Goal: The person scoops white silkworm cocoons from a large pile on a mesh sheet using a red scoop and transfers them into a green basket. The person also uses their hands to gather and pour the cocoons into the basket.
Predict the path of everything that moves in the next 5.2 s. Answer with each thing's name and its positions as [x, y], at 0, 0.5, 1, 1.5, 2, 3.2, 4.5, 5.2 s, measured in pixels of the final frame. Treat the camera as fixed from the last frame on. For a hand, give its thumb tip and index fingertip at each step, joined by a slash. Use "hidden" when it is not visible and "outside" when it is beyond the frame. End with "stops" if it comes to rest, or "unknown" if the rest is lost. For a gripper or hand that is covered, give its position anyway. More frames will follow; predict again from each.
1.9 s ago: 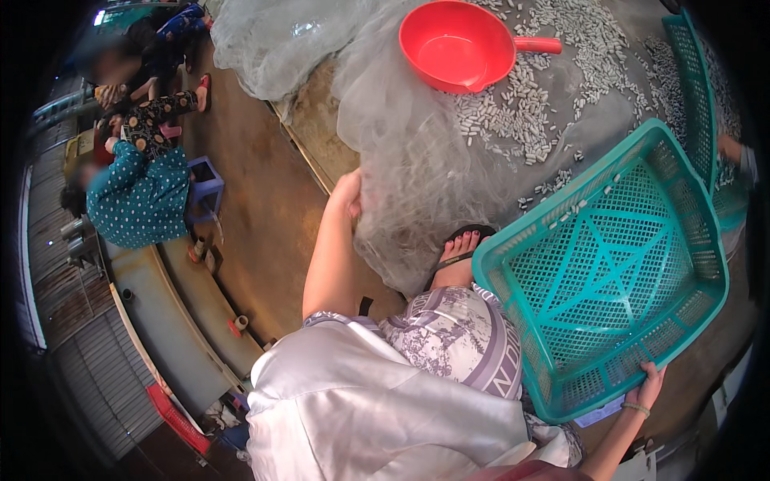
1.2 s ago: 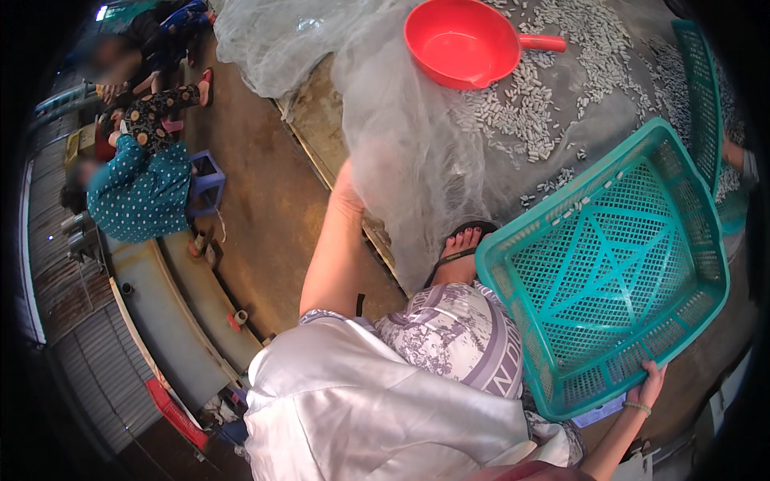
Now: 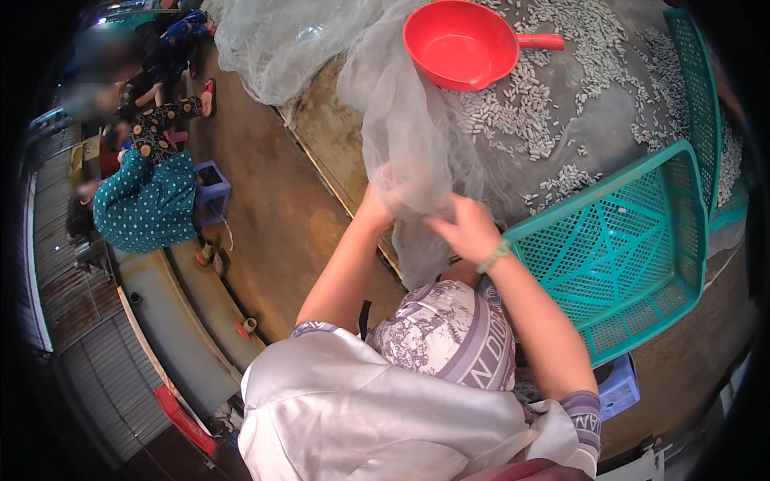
white mesh sheet: [481, 130] [478, 136] [481, 137] [485, 135] [520, 109] stops
pile of white cocoons: [527, 96] [527, 96] [527, 96] [527, 96] [527, 96] [515, 63] [495, 35] [499, 29]
left hand: [414, 177]/[413, 165] [333, 167]/[323, 148] [478, 176]/[488, 164] [492, 156]/[492, 146] [318, 122]/[315, 117] [450, 45]/[462, 30] [554, 36]/[559, 25] [557, 20]/[554, 14]
right hand: [428, 216]/[442, 194] [440, 231]/[441, 221] [422, 247]/[416, 231] [426, 246]/[425, 228] [507, 225]/[510, 208] [579, 169]/[605, 139] [573, 155]/[615, 116] [568, 152]/[615, 121]

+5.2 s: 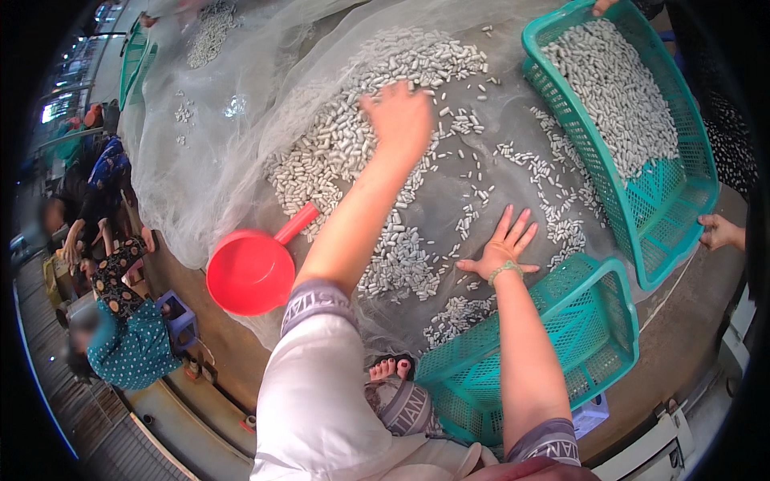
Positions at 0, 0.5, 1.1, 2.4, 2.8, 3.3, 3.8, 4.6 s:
red plastic scoop: [253, 269] [253, 269] [253, 269] [253, 269] [253, 269] [253, 269] [253, 269] [236, 280]
pile of white cocoons: [361, 150] [371, 168] [374, 175] [372, 163] [371, 178] [343, 169] [356, 183] [343, 224]
left hand: [425, 109]/[420, 101] [396, 83]/[381, 71] [370, 68]/[363, 53] [341, 133]/[339, 124] [410, 72]/[411, 67] [469, 106]/[473, 97] [298, 120]/[295, 103] [261, 260]/[265, 254]

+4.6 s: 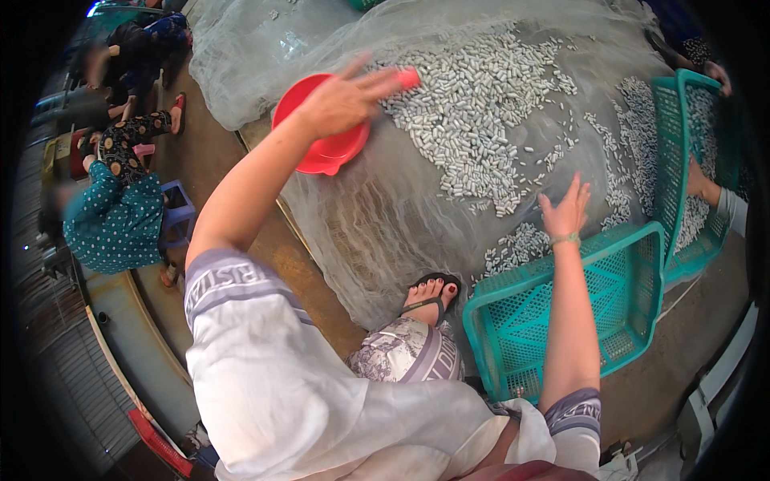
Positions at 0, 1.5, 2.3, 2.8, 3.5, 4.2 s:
red plastic scoop: [322, 126] [525, 86] [543, 102] [567, 158] [578, 144] [578, 144]
white mesh sheet: [469, 168] [469, 168] [469, 168] [461, 162] [437, 154] [437, 154]
pile of white cocoons: [472, 111] [470, 111] [492, 131] [479, 126] [483, 114] [498, 126]
left hand: [369, 112]/[372, 112] [480, 65]/[491, 64] [530, 95]/[539, 93] [424, 77]/[428, 76] [479, 126]/[483, 108] [571, 124]/[578, 119]
right hand: [540, 201]/[578, 172] [524, 138]/[588, 115] [541, 151]/[601, 139] [566, 205]/[575, 196] [485, 143]/[501, 129] [584, 158]/[592, 152]

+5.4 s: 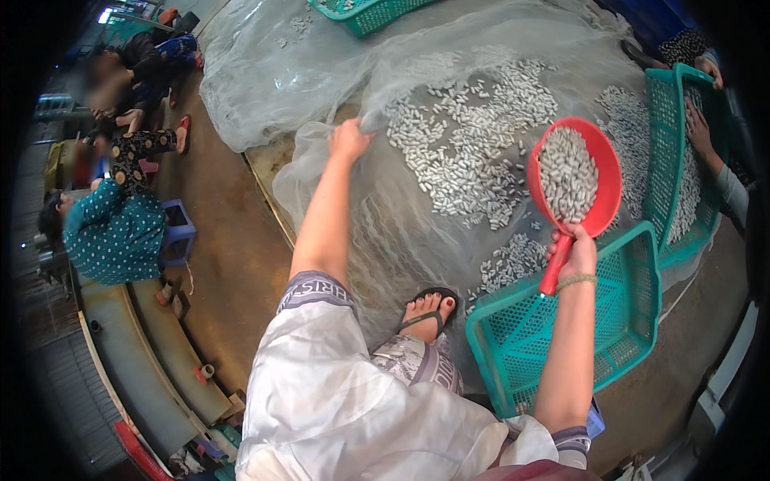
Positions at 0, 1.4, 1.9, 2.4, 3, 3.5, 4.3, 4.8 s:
red plastic scoop: [574, 180] [588, 336] [623, 337] [630, 342] [675, 307] [676, 305] [654, 284] [649, 276]
white mesh sheet: [451, 180] [466, 171] [473, 171] [495, 171] [481, 177] [474, 172] stops
pile of white cocoons: [472, 144] [472, 144] [472, 144] [472, 144] [472, 144] [472, 144] [489, 152] [490, 150]
left hand: [375, 135]/[359, 119] [398, 58]/[394, 47] [399, 17]/[403, 6] [460, 37]/[490, 13] [400, 36]/[398, 26] [402, 32]/[400, 20] [514, 116]/[514, 107] [539, 95]/[534, 89]
right hand: [570, 221]/[563, 224] [595, 387]/[623, 357] [617, 390]/[651, 369] [619, 395]/[650, 389] [641, 362]/[674, 367] [645, 357]/[670, 357] [623, 342]/[648, 338] [619, 336]/[643, 332]

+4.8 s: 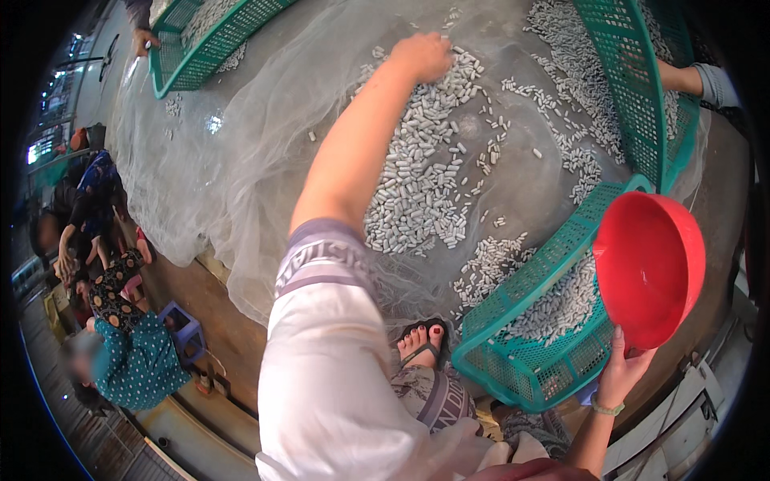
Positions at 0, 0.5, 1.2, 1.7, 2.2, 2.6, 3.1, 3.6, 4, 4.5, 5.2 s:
red plastic scoop: [648, 272] [638, 247] [632, 171] [646, 166] [690, 194] [686, 188] [548, 130] [487, 160] [517, 161] [555, 172] [554, 168]
pile of white cocoons: [415, 156] [402, 155] [409, 158] [409, 158] [409, 158] [409, 158] [405, 169] [401, 174] [399, 193] [420, 170] [405, 174]
left hand: [450, 56]/[442, 50] [471, 89]/[466, 76] [259, 33]/[261, 23] [313, 144]/[317, 110] [537, 162]/[537, 152] [576, 249]/[580, 241] [447, 132]/[451, 114] [388, 155]/[387, 141] [425, 139]/[433, 132] [398, 129]/[391, 119] [417, 73]/[418, 55]
right hand: [622, 330]/[650, 316] [618, 312]/[652, 291] [619, 239]/[668, 223] [631, 230]/[679, 220] [667, 261]/[706, 256] [659, 259]/[704, 251] [542, 204]/[596, 174] [471, 242]/[528, 214] [502, 225]/[513, 214] [490, 245]/[531, 222] [441, 156]/[482, 124]

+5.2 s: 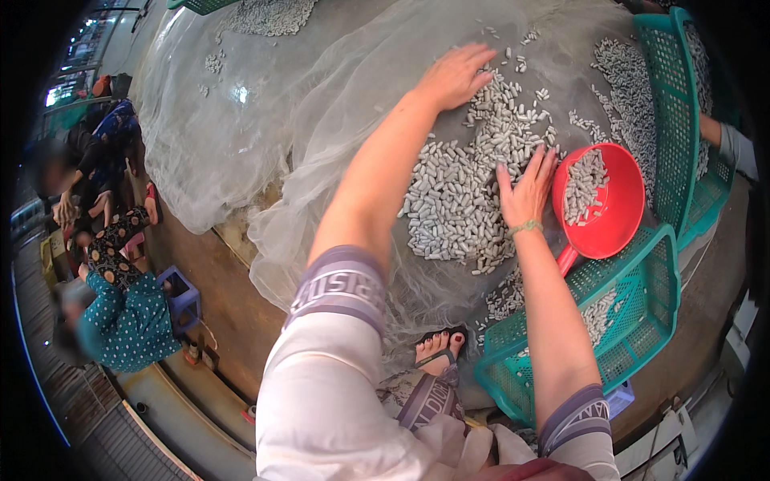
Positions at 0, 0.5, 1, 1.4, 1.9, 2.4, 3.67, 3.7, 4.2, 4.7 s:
white mesh sheet: [439, 186] [439, 186] [439, 186] [439, 186] [443, 185] [445, 183] [456, 179] [455, 179] [451, 179] [445, 184]
left hand: [491, 85]/[494, 67] [520, 79]/[522, 65] [480, 79]/[480, 64] [507, 106]/[519, 105] [259, 11]/[256, 5] [408, 49]/[385, 22] [479, 115]/[468, 116] [472, 106]/[464, 109] outside [430, 66]/[428, 64]
right hand: [495, 169]/[539, 147] [481, 179]/[524, 142] unknown

